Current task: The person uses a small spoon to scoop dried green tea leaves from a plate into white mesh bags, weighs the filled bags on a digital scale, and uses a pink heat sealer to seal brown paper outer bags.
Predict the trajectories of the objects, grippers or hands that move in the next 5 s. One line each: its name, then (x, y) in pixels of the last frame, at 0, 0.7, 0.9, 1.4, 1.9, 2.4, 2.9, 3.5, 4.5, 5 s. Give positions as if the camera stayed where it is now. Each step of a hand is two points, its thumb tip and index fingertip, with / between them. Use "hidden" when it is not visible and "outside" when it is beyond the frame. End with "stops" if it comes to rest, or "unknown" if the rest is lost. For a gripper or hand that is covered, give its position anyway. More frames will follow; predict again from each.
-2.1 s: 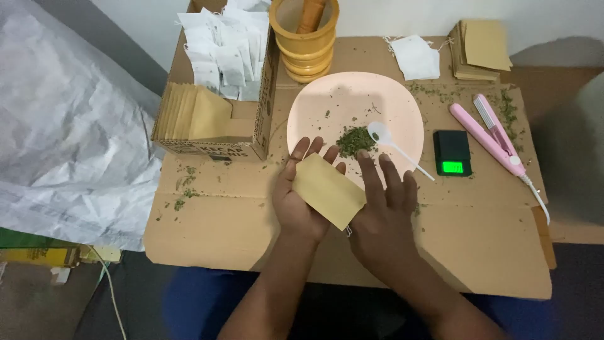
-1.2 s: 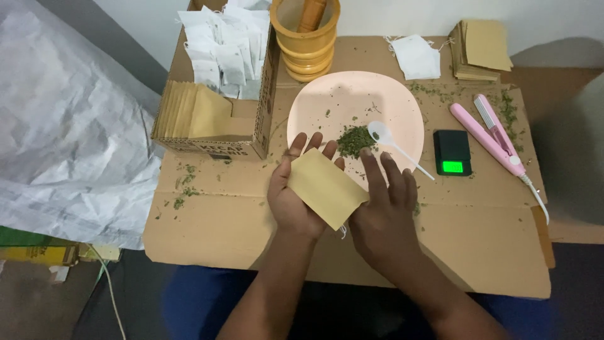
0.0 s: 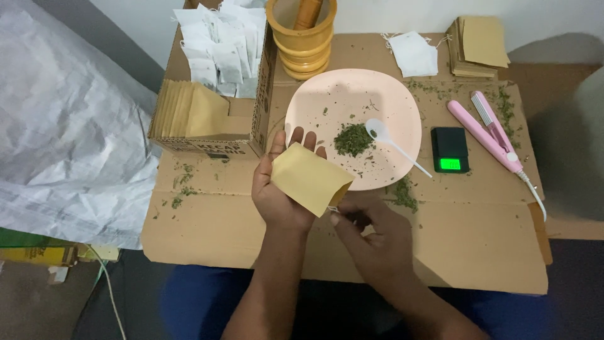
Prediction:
brown paper pouch: (311, 178) (319, 184) (322, 184) (317, 183) (319, 183) (318, 180) (341, 177) (343, 204) (338, 212) (331, 205)
left hand: (269, 154)/(283, 130) (278, 163)/(292, 135) (281, 164)/(294, 138) (275, 165)/(290, 138) (277, 159)/(291, 139) (278, 164)/(287, 141) (308, 180)/(287, 151) (342, 190)/(341, 184) (336, 189)/(337, 190) (329, 189)/(332, 177)
right hand: (338, 217)/(341, 209) (359, 185)/(355, 173) (360, 198)/(354, 169) (357, 189)/(356, 166) (353, 210)/(346, 207) (360, 200)/(366, 169) (372, 184)/(389, 142) (358, 187)/(370, 150) (356, 193)/(367, 169) (494, 146)/(498, 125)

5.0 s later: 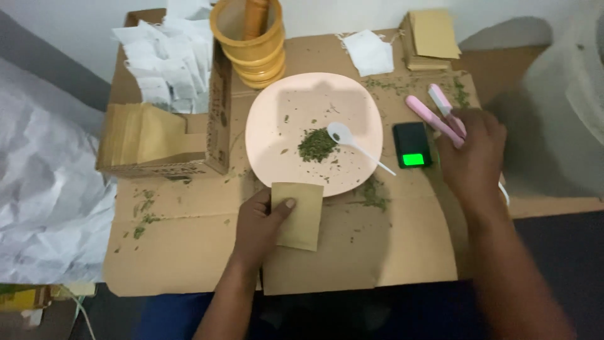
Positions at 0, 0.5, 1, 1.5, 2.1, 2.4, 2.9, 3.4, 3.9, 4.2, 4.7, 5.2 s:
brown paper pouch: (296, 216) (298, 220) (297, 224) (300, 225) (301, 230) (300, 230) (300, 230) (300, 230) (301, 230) (302, 226) (306, 215) (306, 218)
pink heat sealer: (447, 124) (450, 118) (369, 184) (318, 207) (315, 206) (316, 206) (315, 206) (315, 206) (315, 206) (320, 201) (326, 189) (346, 189)
left hand: (292, 200)/(295, 188) (295, 206)/(299, 192) (292, 210)/(297, 202) (296, 207)/(294, 207) (297, 209)/(296, 208) (299, 210)/(298, 208) (299, 208)/(297, 210) (300, 209)/(299, 208) (299, 209)/(298, 204) (299, 207)/(298, 202) (298, 214)/(294, 205) (294, 219)/(284, 224)
right hand: (450, 138)/(451, 117) (445, 132)/(450, 105) (374, 208)/(371, 159) (322, 217)/(319, 189) (320, 211)/(321, 193) (319, 212)/(322, 192) (318, 212)/(322, 193) (317, 212)/(320, 193) (316, 211)/(322, 193) (322, 205)/(325, 189) (330, 194)/(330, 177) (337, 196)/(337, 180)

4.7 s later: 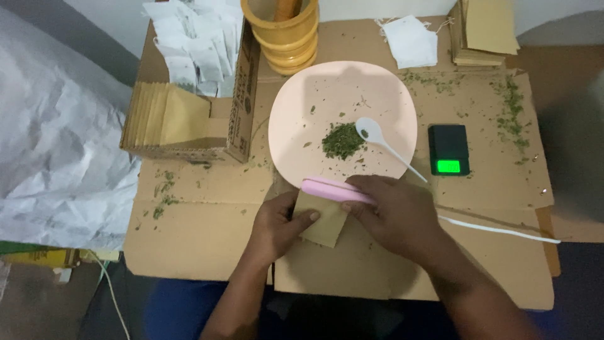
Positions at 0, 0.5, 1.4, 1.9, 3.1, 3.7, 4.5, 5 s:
left hand: (314, 213)/(310, 202) (310, 217)/(299, 221) (320, 213)/(304, 217) (312, 219)/(307, 210) (314, 217)/(311, 210) (315, 216)/(312, 211) (313, 218)/(311, 210) (309, 218)/(306, 213)

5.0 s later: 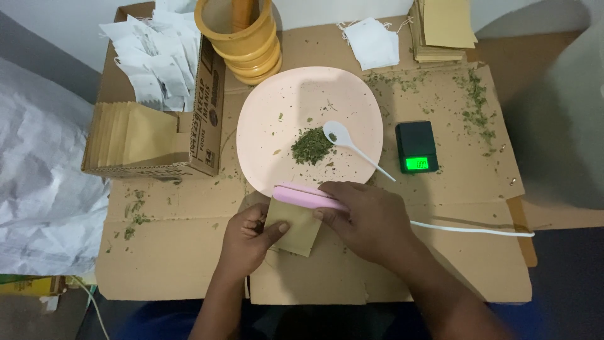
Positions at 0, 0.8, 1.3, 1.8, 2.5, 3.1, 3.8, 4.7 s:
left hand: (281, 225)/(279, 220) (281, 225)/(280, 222) (283, 224)/(280, 221) (285, 224)/(283, 217) (284, 223)/(282, 221) (283, 223)/(282, 216) (287, 224)/(271, 232) (285, 222)/(280, 225)

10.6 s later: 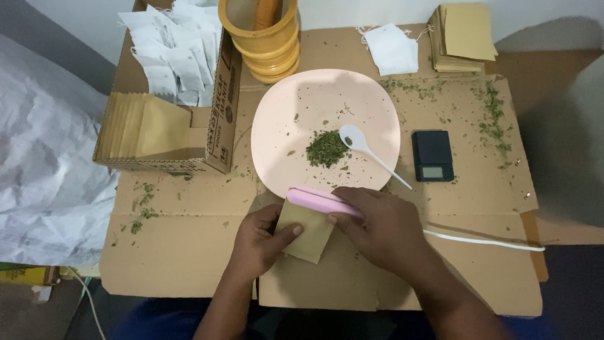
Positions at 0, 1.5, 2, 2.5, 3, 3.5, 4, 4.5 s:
brown paper pouch: (305, 229) (298, 221) (284, 212) (280, 200) (287, 182) (121, 92) (124, 109) (141, 119)
pink heat sealer: (334, 205) (473, 117) (456, 126) stops
left hand: (301, 222)/(300, 221) (287, 220)/(296, 203) (272, 207)/(275, 203) (262, 187)/(263, 169) (252, 175)/(271, 149) (104, 111)/(84, 96) (114, 125)/(100, 118) (121, 134)/(120, 143)
right hand: (334, 207)/(337, 187) (462, 123)/(478, 119) (321, 222)/(325, 185) (293, 214)/(293, 189) (317, 174)/(304, 145) (307, 141)/(309, 120) (309, 149)/(308, 131) (311, 155)/(309, 139)

